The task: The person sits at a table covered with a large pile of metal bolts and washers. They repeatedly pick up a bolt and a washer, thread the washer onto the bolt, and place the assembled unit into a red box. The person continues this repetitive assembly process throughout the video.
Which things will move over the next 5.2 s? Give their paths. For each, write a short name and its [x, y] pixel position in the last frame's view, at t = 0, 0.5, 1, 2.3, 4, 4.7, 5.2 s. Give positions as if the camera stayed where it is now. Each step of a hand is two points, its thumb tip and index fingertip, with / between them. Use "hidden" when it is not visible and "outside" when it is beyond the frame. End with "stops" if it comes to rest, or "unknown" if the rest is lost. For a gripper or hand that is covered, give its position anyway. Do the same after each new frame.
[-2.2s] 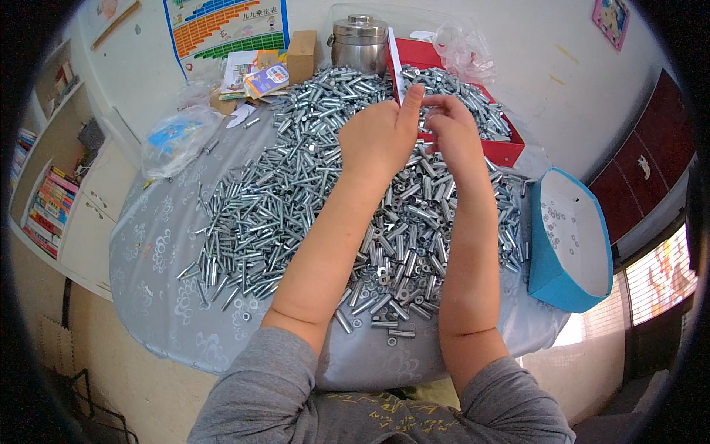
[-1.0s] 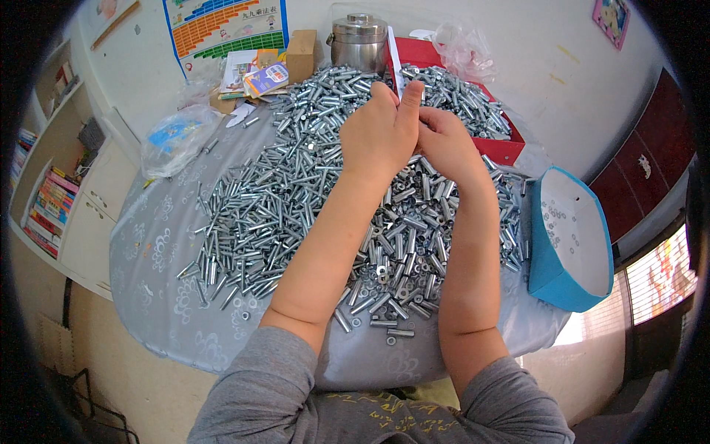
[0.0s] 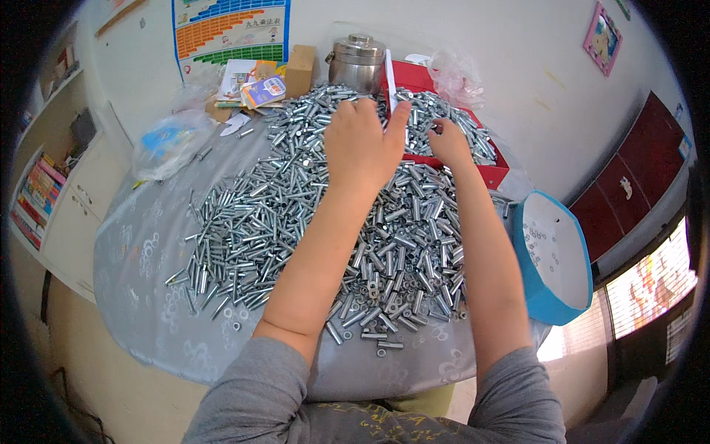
silver sleeve anchor bolt: hidden hidden hidden hidden [354, 136] [362, 141] [367, 144]
silver sleeve anchor bolt: hidden hidden hidden [422, 128] [427, 143] [430, 143] [423, 142]
left hand: [404, 108]/[371, 110] [437, 117]/[406, 117] [440, 123]/[411, 116] [389, 104]/[406, 127] [337, 91]/[379, 120] unknown
right hand: [430, 131]/[437, 123] [417, 131]/[427, 138] [409, 128]/[423, 136] [412, 129]/[401, 135] [436, 121]/[424, 127] [454, 117]/[424, 136] [440, 117]/[412, 137]

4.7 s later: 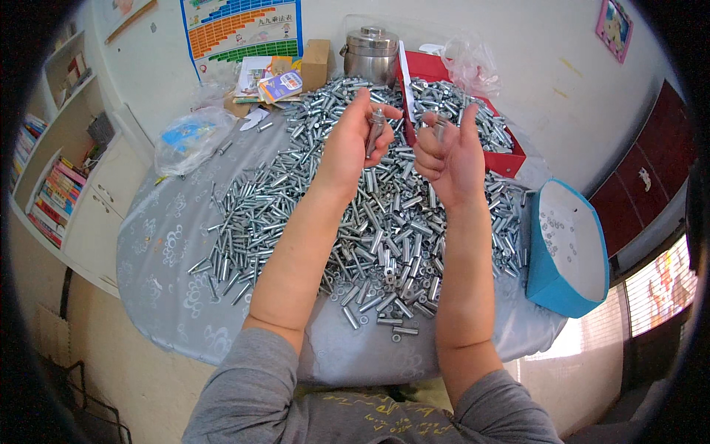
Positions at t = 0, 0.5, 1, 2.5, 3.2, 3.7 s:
silver sleeve anchor bolt: [373, 130] [379, 133] [379, 132] [389, 135] stops
silver sleeve anchor bolt: [439, 130] [433, 128] [425, 135] [433, 139] [425, 138] [421, 134]
right hand: [462, 103]/[433, 123] [449, 104]/[422, 125] [431, 113]/[406, 130] [436, 115]/[421, 130] [432, 122]/[410, 132] [430, 132]/[421, 137]

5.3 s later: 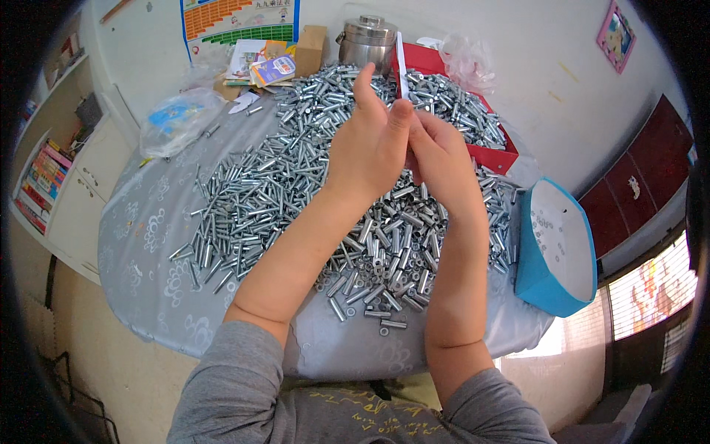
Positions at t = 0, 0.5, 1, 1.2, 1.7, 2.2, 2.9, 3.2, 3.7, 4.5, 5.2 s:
left hand: [414, 103]/[365, 73] [411, 105]/[369, 71] [391, 140]/[393, 63] [402, 195]/[401, 61] [377, 261]/[384, 56] [365, 199]/[363, 56] [389, 136]/[378, 61] [394, 116]/[383, 64] [391, 99]/[376, 71] [411, 100]/[382, 79] [416, 101]/[383, 86]
right hand: [411, 124]/[401, 121] [415, 126]/[406, 109] [416, 120]/[412, 103] [410, 134]/[412, 111] [405, 156]/[410, 109] [415, 137]/[418, 102] [408, 139]/[410, 103] [414, 137]/[413, 101] [411, 134]/[404, 113] [413, 129]/[400, 136] [430, 123]/[430, 118]

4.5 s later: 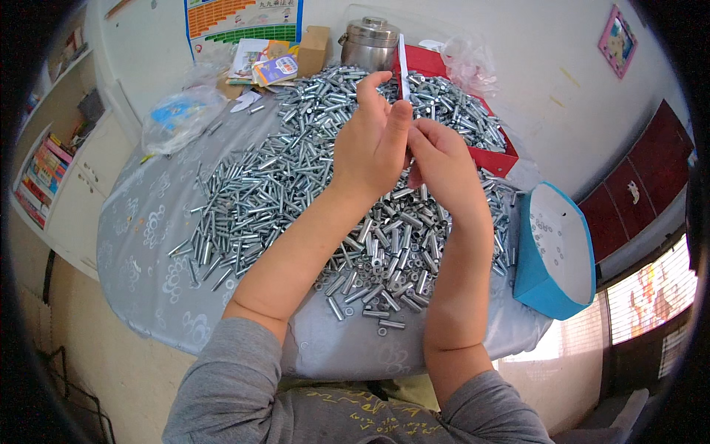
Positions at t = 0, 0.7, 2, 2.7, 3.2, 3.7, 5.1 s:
left hand: [411, 101]/[383, 80] [416, 102]/[383, 87] [389, 117]/[345, 113] [403, 164]/[363, 155] [410, 172]/[372, 165] [419, 189]/[380, 179] [394, 76]/[384, 86]
right hand: [413, 130]/[400, 137] [429, 124]/[430, 120] [472, 130]/[487, 128] [419, 123]/[425, 108] [434, 116]/[445, 122] [460, 110]/[443, 103] [450, 120]/[444, 124]

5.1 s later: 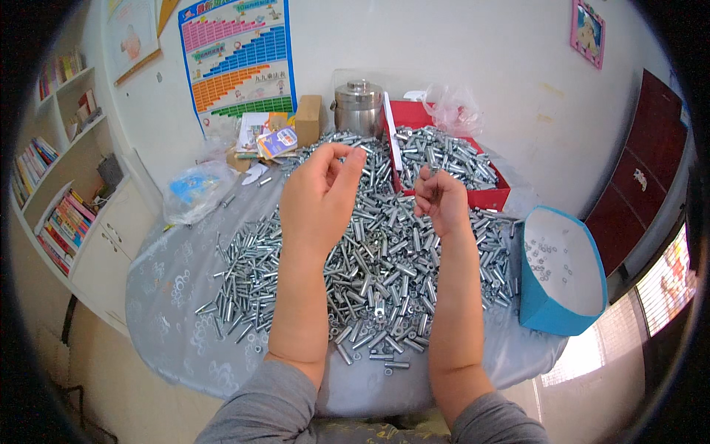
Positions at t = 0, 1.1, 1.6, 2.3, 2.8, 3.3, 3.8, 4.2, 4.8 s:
silver sleeve anchor bolt: [428, 175] [423, 186] [410, 185] [420, 185] hidden hidden hidden hidden hidden
silver sleeve anchor bolt: hidden hidden hidden hidden hidden [445, 141] [445, 170] [430, 177] [436, 191]
left hand: [357, 154]/[355, 162] [372, 153]/[380, 165] [382, 155]/[390, 172] unknown
right hand: [426, 175]/[422, 179] [427, 156]/[412, 167] [413, 164]/[397, 161] [421, 168]/[414, 168] [451, 156]/[453, 154] [444, 142]/[441, 140] [448, 149]/[430, 139] [430, 157]/[413, 153] [434, 180]/[420, 180]

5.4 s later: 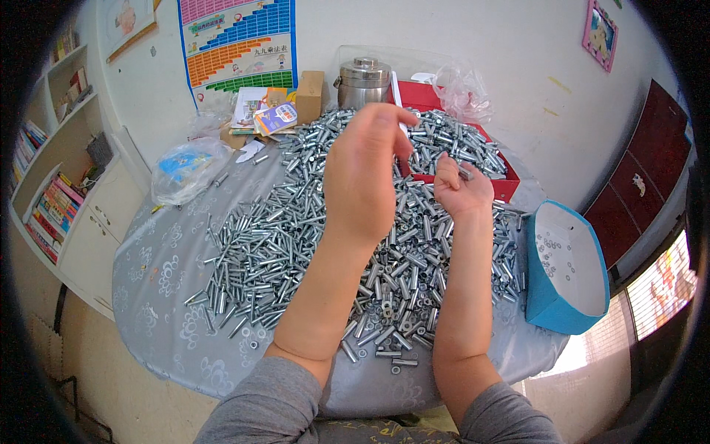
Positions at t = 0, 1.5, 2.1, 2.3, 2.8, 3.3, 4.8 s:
silver sleeve anchor bolt: [464, 173] [389, 151] [412, 120] hidden hidden hidden hidden
left hand: [384, 111]/[405, 119] [332, 121]/[366, 106] [404, 122]/[404, 108] [415, 127]/[398, 110] [447, 150]/[410, 116] [450, 152]/[415, 119] [440, 140]/[415, 126]
right hand: [459, 155]/[448, 149] [402, 130]/[385, 135] [422, 125]/[421, 122] [400, 139]/[406, 140] [429, 149]/[424, 134] [439, 148]/[424, 146] [440, 152]/[422, 152]

